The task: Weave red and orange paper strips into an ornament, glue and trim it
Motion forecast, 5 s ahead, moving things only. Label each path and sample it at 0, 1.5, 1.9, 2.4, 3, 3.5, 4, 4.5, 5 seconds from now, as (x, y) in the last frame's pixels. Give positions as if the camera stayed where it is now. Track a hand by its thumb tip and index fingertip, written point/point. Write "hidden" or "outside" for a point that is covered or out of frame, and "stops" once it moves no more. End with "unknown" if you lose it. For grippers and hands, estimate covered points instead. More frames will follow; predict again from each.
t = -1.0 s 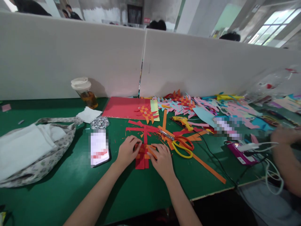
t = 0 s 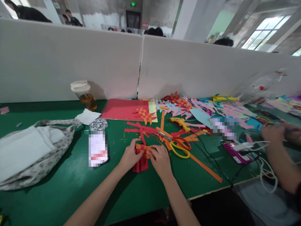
red paper strip: hidden (158, 173) (158, 173) (158, 173) (158, 174) (146, 148) hidden hidden hidden
left hand: (142, 150)/(141, 141) (136, 143)/(137, 143) (145, 156)/(143, 150) (144, 156)/(143, 150) (144, 154)/(143, 149) (145, 155)/(142, 151) (134, 148)/(138, 146) (129, 144)/(132, 142) (136, 149)/(142, 150)
right hand: (150, 152)/(148, 150) (160, 147)/(160, 147) (151, 151)/(156, 151) (146, 154)/(145, 153) (165, 170)/(158, 163) (149, 153)/(153, 147) (151, 154)/(150, 156) (155, 155)/(152, 148) (149, 159)/(143, 152)

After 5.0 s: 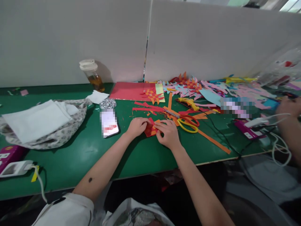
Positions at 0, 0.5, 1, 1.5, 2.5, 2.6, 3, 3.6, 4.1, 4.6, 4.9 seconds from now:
red and orange woven paper ornament: (150, 128) (151, 126) (154, 119) (152, 120) (154, 124) (154, 124) (154, 127) (156, 129) (156, 126) stops
left hand: (145, 123)/(151, 125) (145, 122)/(151, 124) (150, 123)/(148, 116) (151, 121)/(147, 116) (151, 118)/(150, 117) (152, 118)/(151, 116) (152, 120)/(152, 118) (154, 124)/(151, 122) (153, 121)/(148, 120) (154, 121)/(149, 119) (154, 122)/(152, 121)
right hand: (159, 131)/(153, 126) (157, 132)/(152, 129) (158, 113)/(156, 117) (157, 113)/(157, 112) (156, 116)/(156, 111) (155, 117)/(155, 111) (154, 118)/(154, 113) (155, 117)/(155, 112) (164, 107)/(162, 108) (157, 117)/(159, 109) (157, 118)/(158, 109)

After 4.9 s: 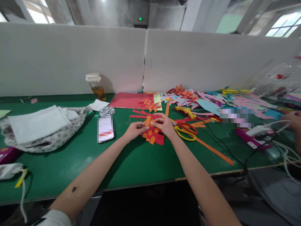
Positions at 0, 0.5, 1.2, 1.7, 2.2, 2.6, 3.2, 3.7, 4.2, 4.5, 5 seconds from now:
red and orange woven paper ornament: (152, 132) (153, 133) (150, 128) (152, 130) (150, 129) (149, 128) (144, 126) (151, 125) (149, 122) stops
left hand: (149, 127)/(147, 127) (151, 131)/(149, 131) (148, 127)/(147, 124) (150, 131)/(151, 127) (150, 131)/(150, 124) (150, 130)/(149, 122) (145, 121)/(143, 120) (147, 124)/(146, 124) (145, 122)/(144, 122) stops
right hand: (151, 123)/(153, 115) (152, 122)/(153, 116) (153, 121)/(156, 117) (153, 122)/(154, 117) (153, 121)/(155, 117) (152, 123)/(153, 120) (150, 123)/(152, 118) (156, 119)/(157, 112) (151, 125)/(153, 119) stops

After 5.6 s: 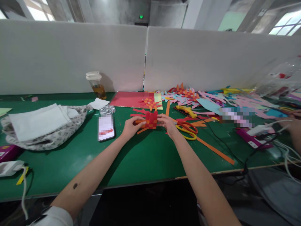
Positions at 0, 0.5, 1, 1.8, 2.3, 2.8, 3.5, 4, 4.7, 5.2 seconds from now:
red and orange woven paper ornament: (149, 122) (150, 122) (151, 123) (151, 122) (150, 124) (151, 125) (153, 130) (153, 125) (149, 130) (155, 131)
left hand: (145, 122)/(144, 121) (146, 123)/(145, 121) (146, 123)/(145, 122) (146, 124)/(145, 123) (145, 123)/(144, 121) (147, 125)/(146, 123) (148, 128)/(148, 126) (150, 126)/(146, 118) (148, 124)/(144, 117) (151, 130)/(149, 122)
right hand: (158, 120)/(156, 118) (158, 121)/(156, 118) (159, 122)/(156, 118) (160, 121)/(156, 118) (153, 123)/(152, 118) (153, 121)/(152, 119) (151, 124)/(152, 115) (156, 118)/(159, 112) (150, 127)/(149, 123) (153, 120)/(154, 120)

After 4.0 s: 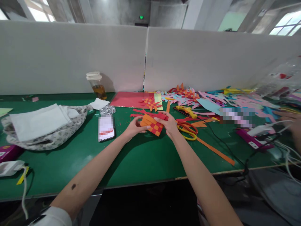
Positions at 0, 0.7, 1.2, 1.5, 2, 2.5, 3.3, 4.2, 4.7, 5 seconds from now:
red and orange woven paper ornament: (153, 125) (149, 130) (155, 131) (156, 131) (156, 132) (157, 132) (156, 134) (154, 131) (150, 130) (150, 129)
left hand: (150, 127)/(146, 118) (147, 124)/(144, 117) (151, 130)/(149, 122) (152, 131)/(150, 124) (152, 131)/(149, 126) (152, 132)/(149, 126) (151, 132)/(150, 126) (151, 131)/(147, 125) stops
right hand: (156, 118)/(159, 112) (150, 128)/(149, 123) (153, 121)/(153, 120) (153, 121)/(153, 121) (153, 121)/(154, 121) (153, 120)/(154, 120) (151, 124)/(153, 125) (152, 123)/(153, 119) (154, 119)/(154, 117) (154, 123)/(155, 118)

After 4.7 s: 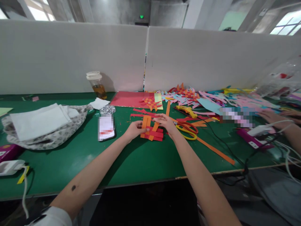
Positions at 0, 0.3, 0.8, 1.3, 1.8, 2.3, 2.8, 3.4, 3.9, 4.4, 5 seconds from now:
red and orange woven paper ornament: (150, 129) (150, 129) (150, 130) (149, 130) (147, 127) (145, 126) (147, 128) (151, 126) (156, 128) stops
left hand: (151, 131)/(149, 125) (150, 130)/(149, 125) (152, 130)/(152, 125) (151, 131)/(149, 123) (149, 126)/(146, 120) (147, 123)/(143, 118) (148, 124)/(145, 119) (147, 123)/(143, 119) (151, 129)/(148, 122) (151, 128)/(148, 123) (148, 122)/(147, 125)
right hand: (154, 119)/(155, 117) (154, 122)/(155, 118) (151, 123)/(153, 119) (151, 125)/(152, 118) (150, 125)/(151, 118) (150, 126)/(151, 119) (151, 126)/(151, 119) (152, 124)/(151, 118) (153, 122)/(153, 122) stops

